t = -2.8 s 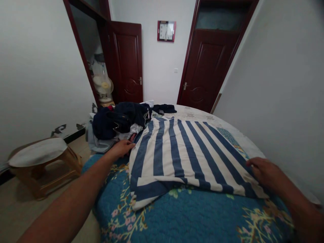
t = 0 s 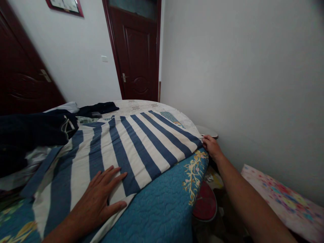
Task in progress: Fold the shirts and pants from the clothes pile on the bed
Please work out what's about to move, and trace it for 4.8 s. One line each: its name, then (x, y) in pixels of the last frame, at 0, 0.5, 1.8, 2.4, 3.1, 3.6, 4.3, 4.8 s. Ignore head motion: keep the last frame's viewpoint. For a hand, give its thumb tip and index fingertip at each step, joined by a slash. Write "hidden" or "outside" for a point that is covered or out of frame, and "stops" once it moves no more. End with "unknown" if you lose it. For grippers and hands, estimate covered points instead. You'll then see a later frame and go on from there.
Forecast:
blue and white striped shirt: (124, 150) (123, 148) (123, 151) (124, 150) (123, 150) (130, 155) stops
left hand: (121, 202)/(126, 175) (121, 209)/(132, 190) (104, 160)/(95, 153) (99, 159)/(91, 154) (100, 158)/(92, 154) (92, 160)/(86, 155) (57, 169)/(53, 172) (43, 169)/(33, 168)
right hand: (202, 140)/(200, 140) (201, 144)/(201, 144) (167, 126)/(169, 123) (170, 126)/(168, 125) (175, 123)/(173, 121) unknown

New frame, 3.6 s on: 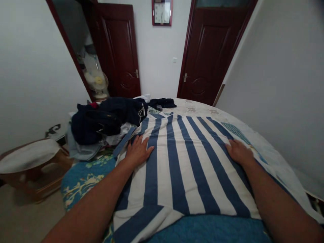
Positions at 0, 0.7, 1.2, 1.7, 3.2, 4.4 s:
blue and white striped shirt: (181, 157) (180, 157) (181, 156) (182, 153) (177, 146) (187, 157)
left hand: (152, 146)/(149, 138) (132, 141)/(129, 141) (127, 138)/(123, 134) (181, 177)/(181, 158) (178, 171)/(177, 155) (119, 230)/(132, 217)

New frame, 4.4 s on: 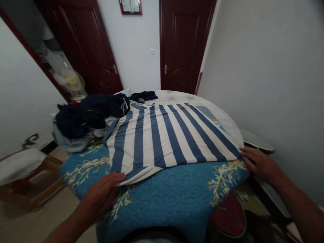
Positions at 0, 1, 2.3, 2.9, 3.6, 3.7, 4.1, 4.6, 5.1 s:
blue and white striped shirt: (163, 134) (163, 121) (167, 131) (166, 130) (164, 131) (164, 130) (163, 131) stops
left hand: (115, 188)/(124, 180) (124, 127)/(118, 122) (118, 141)/(119, 135) (124, 138)/(128, 129) (133, 132)/(138, 124) (132, 133)/(139, 126) (134, 126)/(137, 127) unknown
right hand: (243, 158)/(236, 155) (206, 116)/(208, 116) (225, 133)/(224, 128) (215, 129)/(214, 127) (164, 131)/(159, 125) (164, 132)/(158, 129) (162, 133)/(159, 133) (162, 134)/(161, 128) (157, 124)/(158, 120)

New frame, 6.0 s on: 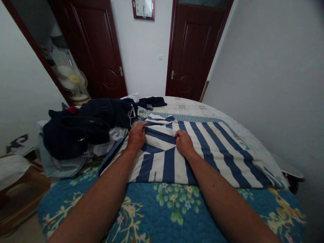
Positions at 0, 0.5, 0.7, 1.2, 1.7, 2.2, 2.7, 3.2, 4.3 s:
left hand: (144, 131)/(148, 124) (164, 147)/(165, 138) (163, 148)/(160, 139) (158, 148)/(154, 137) (154, 149)/(147, 140) (154, 147)/(146, 139) (154, 148)/(147, 139) (153, 147)/(146, 139) (144, 145)/(141, 138)
right hand: (179, 137)/(175, 136) (175, 138)/(175, 137) (175, 136)/(175, 131) (175, 149)/(174, 144) (227, 153)/(228, 147) (273, 181)/(277, 182) (290, 179)/(287, 175) (285, 163)/(277, 158) (222, 150)/(221, 143)

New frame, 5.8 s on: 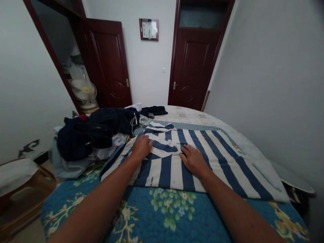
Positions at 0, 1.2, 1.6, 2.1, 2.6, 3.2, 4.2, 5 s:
blue and white striped shirt: (180, 155) (179, 155) (179, 155) (180, 158) (177, 161) stops
right hand: (181, 154)/(180, 149) (181, 154)/(181, 148) (181, 153)/(180, 148) (182, 152)/(181, 147) (211, 146)/(208, 144) (210, 133)/(207, 131) (241, 160)/(239, 156) (250, 159)/(251, 163)

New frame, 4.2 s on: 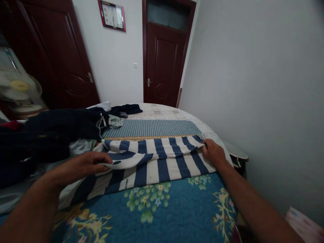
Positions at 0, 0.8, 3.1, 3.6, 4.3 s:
blue and white striped shirt: (152, 161) (152, 159) (151, 160) (160, 161) (159, 160)
left hand: (110, 166)/(112, 167) (119, 169)/(118, 168) (123, 166)/(120, 160) (114, 176)/(116, 174) (118, 145)/(112, 138)
right hand: (205, 146)/(204, 143) (211, 144)/(212, 147) (215, 139)/(212, 137) (207, 151)/(207, 149) (209, 150)/(209, 149)

